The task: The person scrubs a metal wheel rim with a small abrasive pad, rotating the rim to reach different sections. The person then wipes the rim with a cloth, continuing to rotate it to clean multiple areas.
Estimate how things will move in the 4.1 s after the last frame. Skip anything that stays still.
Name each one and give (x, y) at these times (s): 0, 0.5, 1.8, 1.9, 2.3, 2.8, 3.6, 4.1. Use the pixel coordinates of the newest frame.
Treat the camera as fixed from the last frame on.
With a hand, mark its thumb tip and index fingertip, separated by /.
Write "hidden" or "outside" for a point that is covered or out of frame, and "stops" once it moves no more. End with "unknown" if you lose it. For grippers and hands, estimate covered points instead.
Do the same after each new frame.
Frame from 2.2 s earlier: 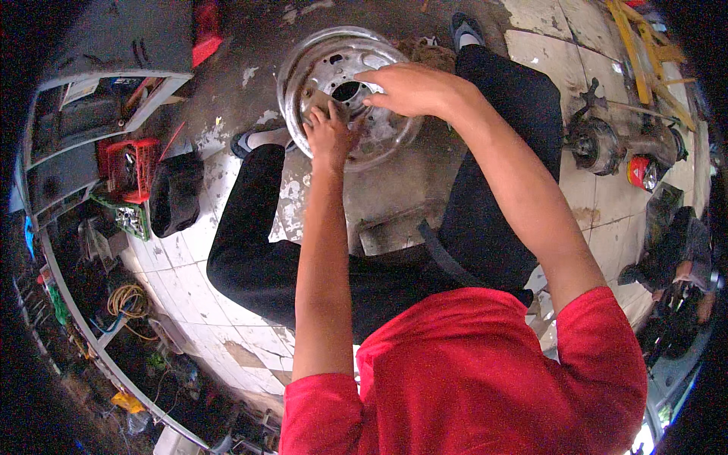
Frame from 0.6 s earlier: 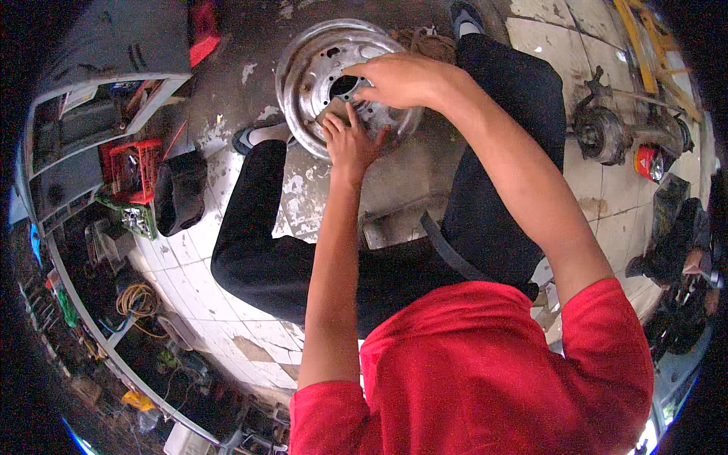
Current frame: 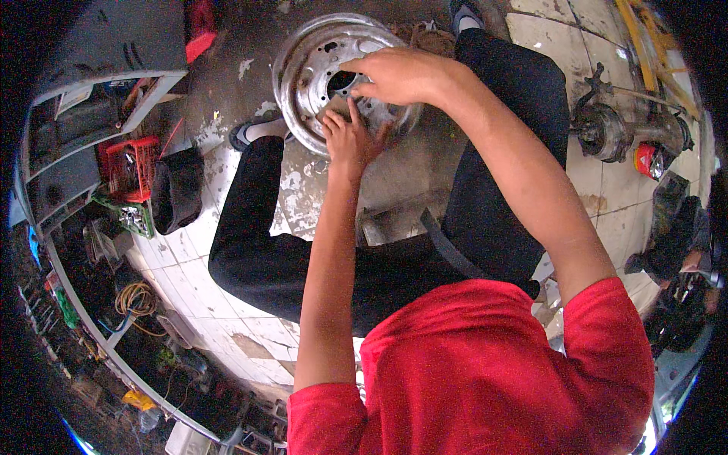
small brown abrasive pad: (333, 107) (337, 111) (348, 117) (348, 120) (327, 103) (330, 104) (327, 98) (333, 112)
left hand: (388, 126)/(345, 101) (391, 132)/(349, 104) (401, 140)/(364, 111) (400, 141)/(363, 113) (380, 116)/(340, 94) (386, 116)/(343, 94) (384, 117)/(339, 91) (392, 131)/(346, 102)

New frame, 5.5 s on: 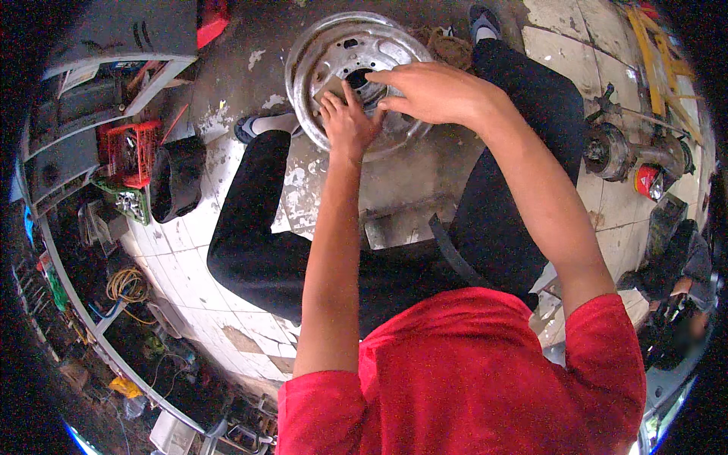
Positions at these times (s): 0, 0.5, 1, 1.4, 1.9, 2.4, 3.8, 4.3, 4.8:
small brown abrasive pad: (331, 90) (338, 96) (346, 106) (349, 110) (339, 102) (332, 94) (340, 93) (334, 83) (331, 82)
left hand: (385, 108)/(342, 83) (391, 110)/(347, 88) (399, 125)/(356, 99) (400, 132)/(359, 105) (390, 121)/(349, 96) (381, 108)/(342, 86) (383, 114)/(350, 87) (379, 106)/(345, 77) (375, 107)/(343, 76)

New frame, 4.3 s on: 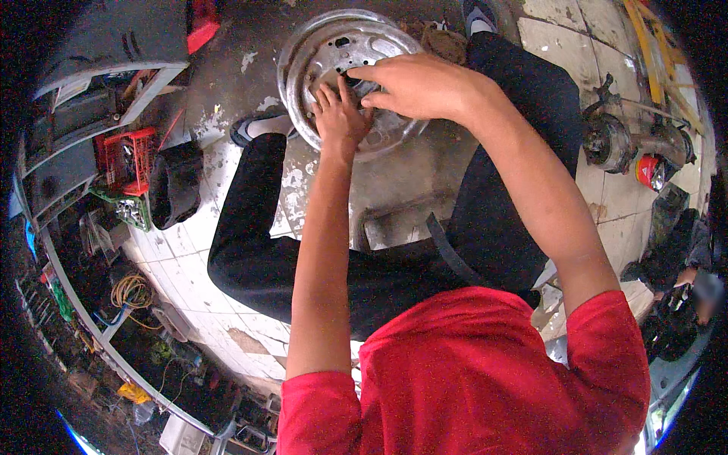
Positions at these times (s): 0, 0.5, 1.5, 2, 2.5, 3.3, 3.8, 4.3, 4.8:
small brown abrasive pad: (326, 83) (324, 82) (337, 108) (336, 104) (330, 102) (333, 101) (339, 106) (342, 105) (333, 99)
left hand: (373, 104)/(337, 76) (369, 105)/(335, 75) (388, 128)/(347, 103) (386, 126)/(345, 102) (382, 122)/(341, 97) (383, 124)/(343, 97) (390, 131)/(349, 103) (388, 131)/(346, 106) (378, 121)/(337, 101)

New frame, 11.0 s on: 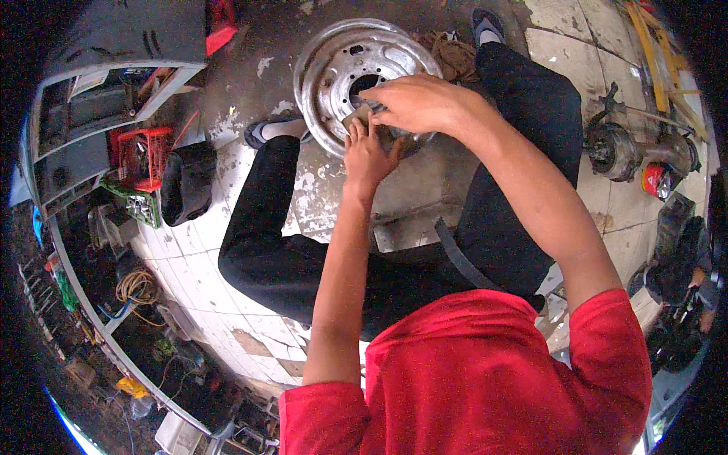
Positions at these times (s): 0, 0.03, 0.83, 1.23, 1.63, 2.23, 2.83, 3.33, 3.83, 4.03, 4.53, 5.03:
small brown abrasive pad: (358, 116) (356, 114) (350, 105) (348, 98) (349, 102) (350, 98) (353, 103) (347, 98) (344, 91) (352, 99) (349, 98) (346, 94)
left hand: (399, 141)/(367, 110) (399, 141)/(367, 109) (392, 134)/(359, 104) (391, 125)/(356, 98) (387, 125)/(355, 100) (384, 123)/(353, 97) (387, 126)/(355, 102) (386, 124)/(354, 98) (381, 119)/(352, 89) (388, 130)/(359, 101) (386, 125)/(359, 96) (383, 121)/(355, 90)

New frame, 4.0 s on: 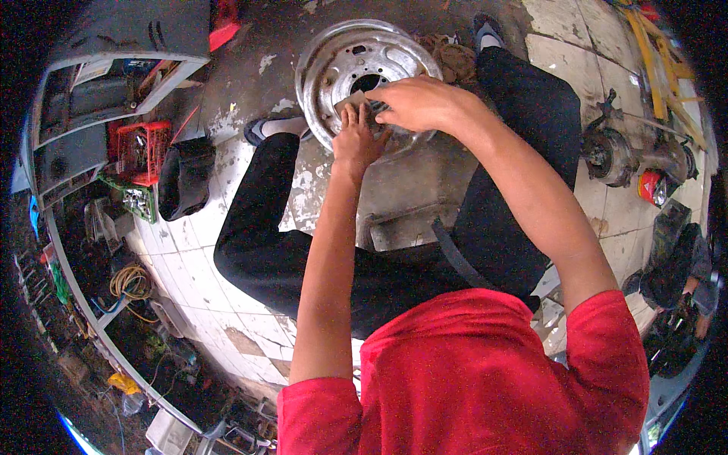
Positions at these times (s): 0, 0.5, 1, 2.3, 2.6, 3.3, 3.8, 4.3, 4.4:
small brown abrasive pad: (353, 101) (350, 100) (347, 96) (344, 97) (352, 107) (356, 108) (342, 92) (343, 93) (343, 87)
left hand: (387, 133)/(360, 103) (386, 128)/(360, 98) (383, 124)/(356, 92) (381, 126)/(359, 97) (395, 137)/(365, 104) (398, 140)/(369, 107) (384, 124)/(356, 87) (382, 128)/(358, 91) (379, 121)/(353, 86)

